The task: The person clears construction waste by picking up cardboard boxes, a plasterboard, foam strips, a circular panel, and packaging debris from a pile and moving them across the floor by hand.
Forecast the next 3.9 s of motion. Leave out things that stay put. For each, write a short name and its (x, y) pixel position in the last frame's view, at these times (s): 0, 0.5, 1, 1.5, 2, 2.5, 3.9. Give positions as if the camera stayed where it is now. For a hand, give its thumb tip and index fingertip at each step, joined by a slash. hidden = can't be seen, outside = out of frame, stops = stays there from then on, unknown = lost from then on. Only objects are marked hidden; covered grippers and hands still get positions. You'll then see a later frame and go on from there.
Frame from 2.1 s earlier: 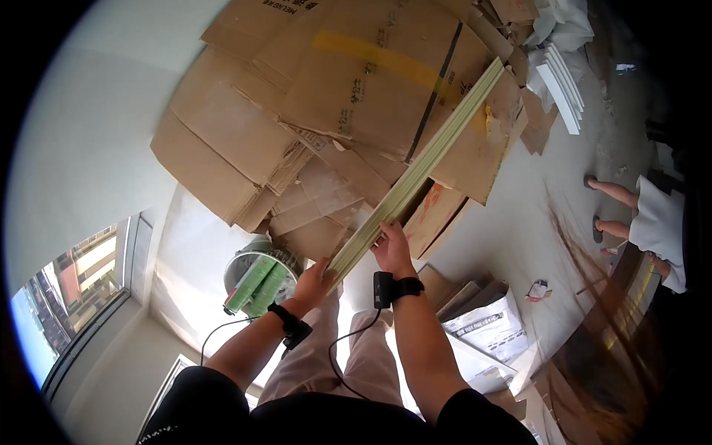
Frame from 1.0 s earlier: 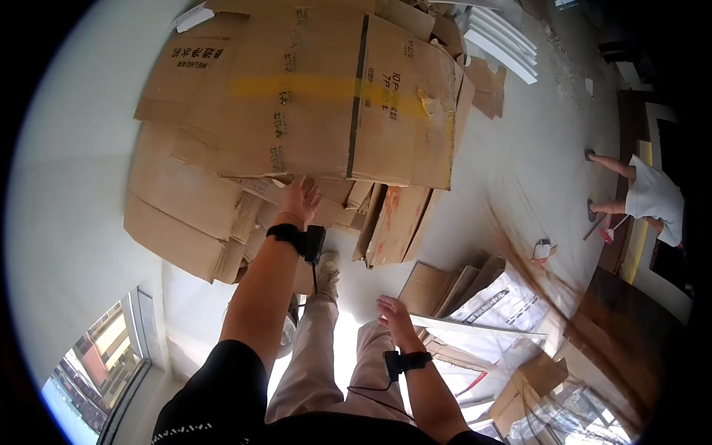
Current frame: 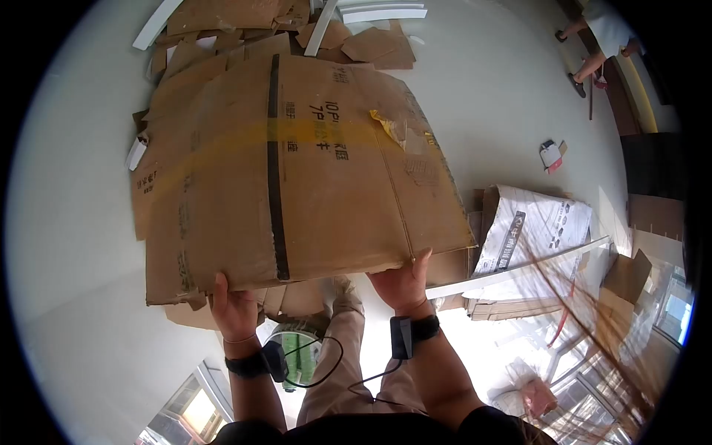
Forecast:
flattened box with yellow tape: (295, 161) (498, 194) (574, 268) (536, 256) stops
left hand: (218, 277)/(217, 256) (548, 309)/(540, 275) (555, 382)/(559, 373) (636, 294)/(650, 267) (649, 272)/(666, 234) (506, 294)/(533, 250) (245, 220)/(252, 176)
right hand: (430, 249)/(386, 222) (582, 324)/(577, 304) (604, 375)/(603, 364) (559, 320)/(571, 312) (510, 305)/(522, 293) (460, 273)/(473, 255) unknown

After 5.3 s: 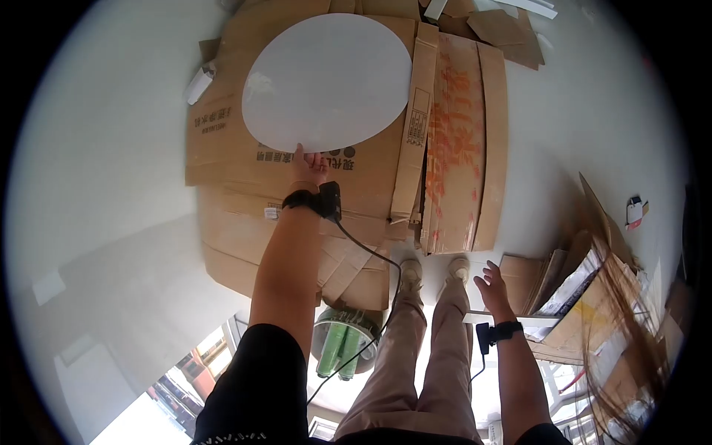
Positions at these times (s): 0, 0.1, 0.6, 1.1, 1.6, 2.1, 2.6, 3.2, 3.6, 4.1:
white circular panel: (327, 83) (326, 81) (321, 100) (482, 80) (529, 126) stops
flattened box with orange print: (463, 145) (463, 145) (463, 145) (463, 145) (463, 145) (463, 145) (457, 188) (502, 158) (487, 107) (469, 159)
left hand: (299, 147)/(309, 148) (296, 140)/(304, 140) (369, 227)/(367, 215) (487, 263)/(481, 238) (343, 234)/(342, 243) (404, 269)/(403, 270) (439, 229)/(426, 229) (520, 301)/(505, 286) (478, 351)/(478, 317) (332, 324)/(328, 320)
right hand: (476, 280)/(489, 263) (473, 279)/(486, 262) (451, 266)/(486, 223) (537, 249)/(535, 243) (507, 296)/(509, 294) (488, 233)/(500, 232) (483, 238)/(469, 235) (493, 277)/(481, 266) (460, 291)/(449, 284) (505, 348)/(505, 344)

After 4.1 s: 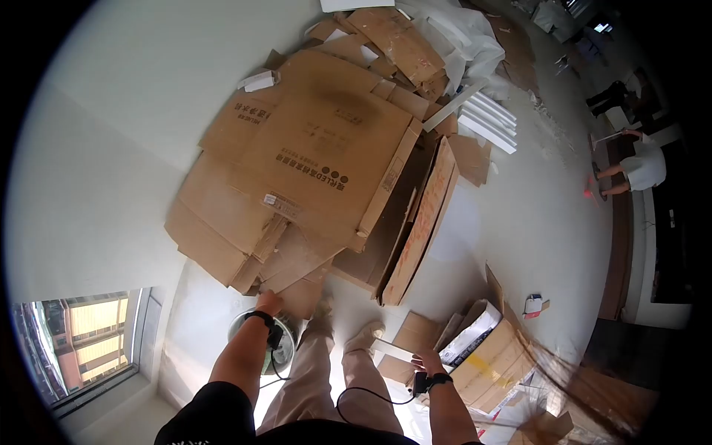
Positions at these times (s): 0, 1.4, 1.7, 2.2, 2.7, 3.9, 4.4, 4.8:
flattened LED box with three dots: (332, 145) (325, 146) (333, 149) (345, 187) (392, 276) (503, 378) stops
left hand: (279, 300)/(273, 298) (302, 211)/(307, 220) (320, 213)/(324, 221) (340, 274)/(339, 277) (321, 346)/(319, 354) (398, 424)/(388, 413) (263, 344)/(266, 342) (265, 295)/(266, 299)
right hand: (415, 351)/(414, 351) (387, 312)/(393, 306) (403, 323)/(408, 319) (425, 310)/(415, 309) (445, 340)/(439, 327) (468, 375)/(467, 371) (470, 372)/(466, 378) (333, 214)/(333, 214)

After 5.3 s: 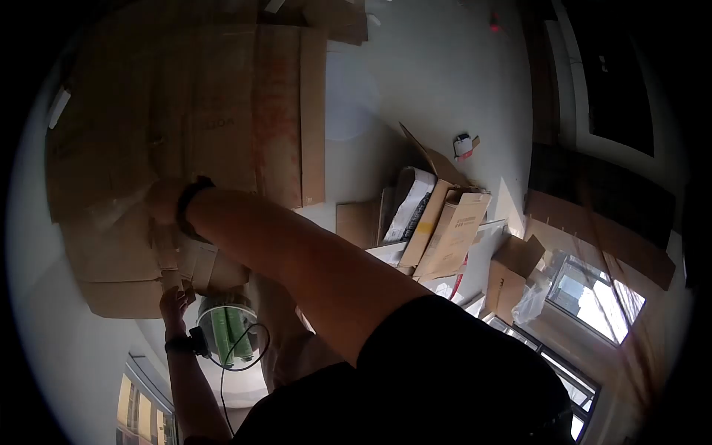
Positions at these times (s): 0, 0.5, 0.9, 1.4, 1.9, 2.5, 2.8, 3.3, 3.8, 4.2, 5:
flattened MELNG box: (95, 128) (90, 140) (90, 133) (144, 215) (326, 185) (480, 235) (453, 228) stops
cardboard sheet with white patches: hidden hidden hidden (103, 92) (103, 92) (103, 92) (103, 92) (103, 92) (103, 92) (103, 92) (207, 116)
small white carton: (59, 107) (59, 107) (59, 107) (59, 107) (59, 107) (59, 107) (59, 107) (59, 107) (59, 107) (59, 107) (148, 96)
flattened Vatti box: (211, 100) (211, 100) (211, 100) (211, 100) (211, 100) (211, 100) (211, 100) (211, 100) (210, 123) (237, 101) (237, 101)
left hand: (175, 291)/(177, 286) (110, 184)/(117, 193) (116, 169)/(118, 173) (214, 284)/(222, 280) (242, 295)/(246, 295) (333, 264)/(325, 262) (255, 252)/(239, 251) (163, 204)/(168, 204) (206, 214)/(211, 217) (109, 197)/(115, 194) (242, 224)/(237, 208)
right hand: (161, 214)/(166, 209) (315, 205)/(317, 202) (259, 189)/(259, 186) (209, 183)/(206, 178) (407, 234)/(400, 226) (461, 259)/(458, 252) (416, 233)/(411, 232) (362, 237)/(359, 239) (231, 175)/(228, 178) (201, 198)/(201, 203) (252, 147)/(255, 133)

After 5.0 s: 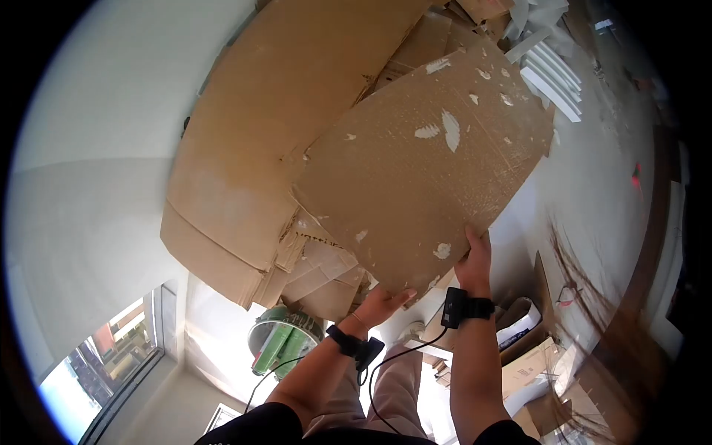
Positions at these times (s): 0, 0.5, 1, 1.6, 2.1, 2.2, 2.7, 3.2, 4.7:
cardboard sheet with white patches: (428, 161) (529, 355) (501, 373) (526, 373) stops
small white carton: (404, 127) (430, 148) (437, 258) (520, 376) (527, 366) stops
left hand: (413, 298)/(411, 276) (434, 162)/(459, 157) (439, 278)/(426, 270) (525, 398)/(531, 393) (499, 387)/(509, 382) (478, 368)/(487, 358) (389, 348)/(383, 332) outside (356, 426)/(347, 419)
right hand: (466, 231)/(471, 217) (507, 389)/(506, 384) (488, 412)/(488, 406) (495, 392)/(493, 398) (436, 425)/(437, 426) (431, 436)/(433, 438) outside (563, 403)/(566, 398) (542, 409)/(549, 398)

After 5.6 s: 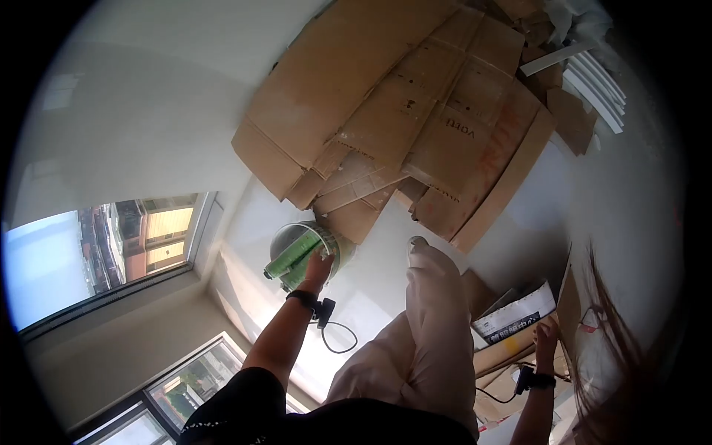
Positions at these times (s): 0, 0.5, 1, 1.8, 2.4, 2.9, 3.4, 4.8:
flattened Vatti box: (445, 117) (445, 117) (433, 108) (414, 132) (423, 159) (481, 173) (529, 390) (523, 375)
large plain flattened box: (328, 89) (328, 89) (312, 105) (299, 101) (307, 103) (327, 88) (305, 69) (374, 115)
left hand: (332, 256)/(325, 249) (270, 184)/(273, 202) (265, 186)/(275, 190) (245, 242)/(254, 245) (248, 249)/(246, 254) (246, 238)/(249, 241) (245, 223)/(247, 220) (324, 247)/(331, 250)
right hand: (539, 328)/(547, 317) (459, 212)/(462, 209) (402, 138)/(408, 142) (409, 209)/(423, 205) (428, 225)/(418, 221) (492, 245)/(497, 235) outside (490, 363)/(477, 359)

